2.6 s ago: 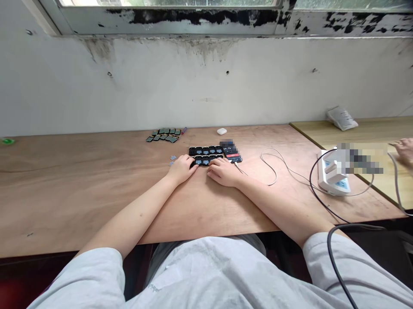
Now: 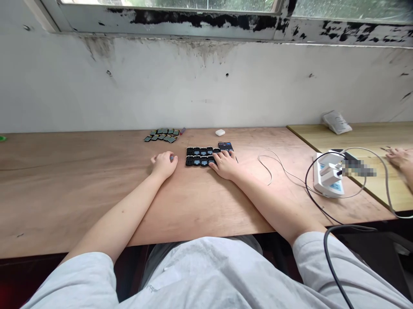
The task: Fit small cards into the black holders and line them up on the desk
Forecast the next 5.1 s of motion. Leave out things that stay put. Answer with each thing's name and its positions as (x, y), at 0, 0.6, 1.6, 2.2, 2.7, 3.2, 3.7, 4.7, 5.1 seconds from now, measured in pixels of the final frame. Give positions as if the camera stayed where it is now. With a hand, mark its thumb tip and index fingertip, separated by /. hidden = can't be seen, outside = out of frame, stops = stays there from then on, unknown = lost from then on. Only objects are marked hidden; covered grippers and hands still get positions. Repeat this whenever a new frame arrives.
black card holder: (216, 151) (218, 157) (203, 177) (193, 161) (186, 156) (180, 152) (184, 150) (191, 152) (190, 152)
black card holder: hidden hidden (218, 160) (218, 160) (218, 160) (218, 160) (218, 160) (218, 160) (202, 179)
left hand: (176, 157)/(175, 156) (175, 159)/(176, 157) (202, 184)/(204, 176) (187, 163)/(190, 160) unknown
right hand: (210, 163)/(212, 155) (210, 168)/(213, 164) (208, 180)/(202, 181) (207, 175)/(203, 169) (207, 177)/(204, 177) (207, 177)/(204, 178) (207, 177)/(203, 178) (211, 166)/(215, 163) (202, 180)/(203, 179)

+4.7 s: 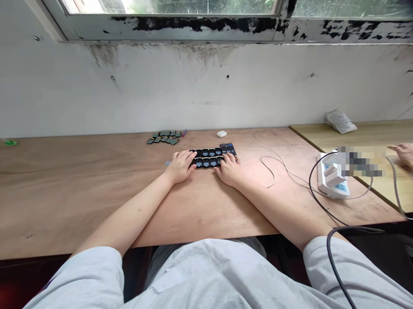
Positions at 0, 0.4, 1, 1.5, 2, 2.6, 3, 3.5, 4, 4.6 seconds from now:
black card holder: (219, 161) (204, 180) (195, 166) (174, 158) (186, 166) (191, 164) stops
black card holder: (218, 152) (218, 152) (218, 152) (218, 152) (218, 152) (217, 151) (218, 154) (220, 160) (202, 181) (196, 170)
left hand: (195, 165)/(197, 154) (202, 189)/(203, 182) (191, 171)/(193, 166) (170, 156)/(172, 155) (189, 169)/(190, 166) (190, 170)/(193, 164) (188, 169)/(192, 164) (187, 169)/(190, 165) (198, 182)/(200, 181) (194, 172)/(195, 171)
right hand: (213, 168)/(217, 164) (204, 181)/(205, 181) (209, 180)/(200, 173) (209, 180)/(203, 175) (208, 180)/(203, 178) (208, 168)/(210, 158) (209, 167)/(213, 159) (212, 169)/(215, 167) (205, 187)/(202, 183) (209, 181)/(201, 175)

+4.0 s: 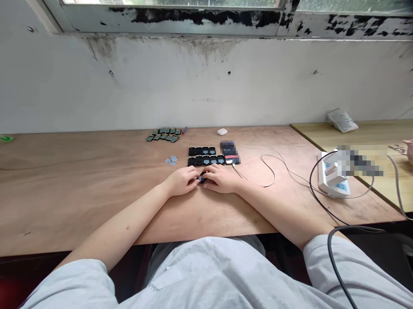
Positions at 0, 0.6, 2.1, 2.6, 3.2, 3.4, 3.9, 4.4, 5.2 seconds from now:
black card holder: (202, 179) (196, 168) (187, 156) (181, 158) (180, 155) (179, 158) (178, 157) (178, 159) (178, 153)
left hand: (198, 180)/(200, 179) (194, 170)/(195, 169) (184, 163)/(185, 161) (183, 163)/(180, 162) (181, 159)/(177, 159) (178, 157)/(175, 158) (178, 156)/(173, 157) (175, 154)/(170, 155) (174, 155)/(170, 150)

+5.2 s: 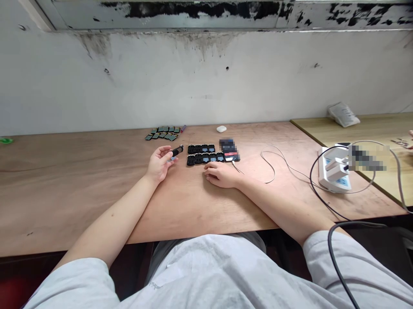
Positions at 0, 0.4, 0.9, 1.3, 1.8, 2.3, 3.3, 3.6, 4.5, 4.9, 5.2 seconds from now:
black card holder: (177, 151) (176, 152) (182, 148) (183, 150) (188, 150) (192, 149) stops
black card holder: (221, 157) (221, 157) (221, 157) (221, 157) (221, 157) (219, 157) (217, 160) (204, 174) (187, 160) (176, 151) (178, 156)
left hand: (173, 153)/(169, 149) (172, 153)/(169, 151) (183, 153)/(186, 154) (186, 154)/(185, 152) (191, 155)/(190, 152) (192, 156)/(192, 152) (190, 162)/(190, 157) (200, 177)/(198, 174) (189, 160)/(191, 159) (171, 148)/(174, 150) (179, 154)/(181, 155)
right hand: (208, 177)/(204, 177) (209, 177)/(205, 177) (208, 177)/(205, 177) (208, 177)/(205, 178) (208, 178)/(205, 178) (214, 164)/(214, 159) (208, 170)/(211, 171) (205, 183)/(203, 178) (212, 167)/(213, 166) stops

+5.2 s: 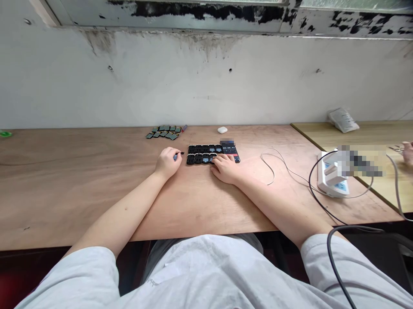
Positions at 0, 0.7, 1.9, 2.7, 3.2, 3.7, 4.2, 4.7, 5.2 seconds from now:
black card holder: (179, 155) (186, 161) (192, 160) stops
left hand: (179, 154)/(181, 155) (190, 164)/(188, 163) (190, 165)/(193, 162) stops
right hand: (212, 168)/(211, 165) (213, 166)/(213, 165) (215, 167)/(214, 164) (213, 167)/(211, 163) (212, 168)/(210, 163) (209, 164)/(213, 152) (209, 164)/(214, 152) (211, 165)/(215, 157) (212, 163)/(218, 161)

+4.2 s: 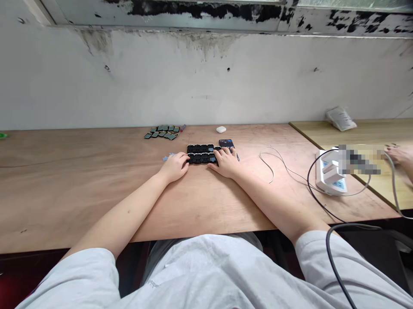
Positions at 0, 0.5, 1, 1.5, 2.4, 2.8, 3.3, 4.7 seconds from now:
black card holder: (217, 149) (219, 154) (219, 155) (213, 162) (201, 174) (186, 158) (174, 151) (186, 150)
left hand: (188, 163)/(191, 161) (188, 163)/(191, 161) (188, 164)/(191, 161) (188, 164)/(192, 161) (203, 179)/(205, 172) (187, 159)/(191, 158) (169, 148)/(171, 148) (182, 155)/(188, 151)
right hand: (208, 163)/(213, 152) (210, 165)/(214, 157) (211, 162)/(217, 161) (210, 167)/(219, 172) (206, 178)/(207, 177) stops

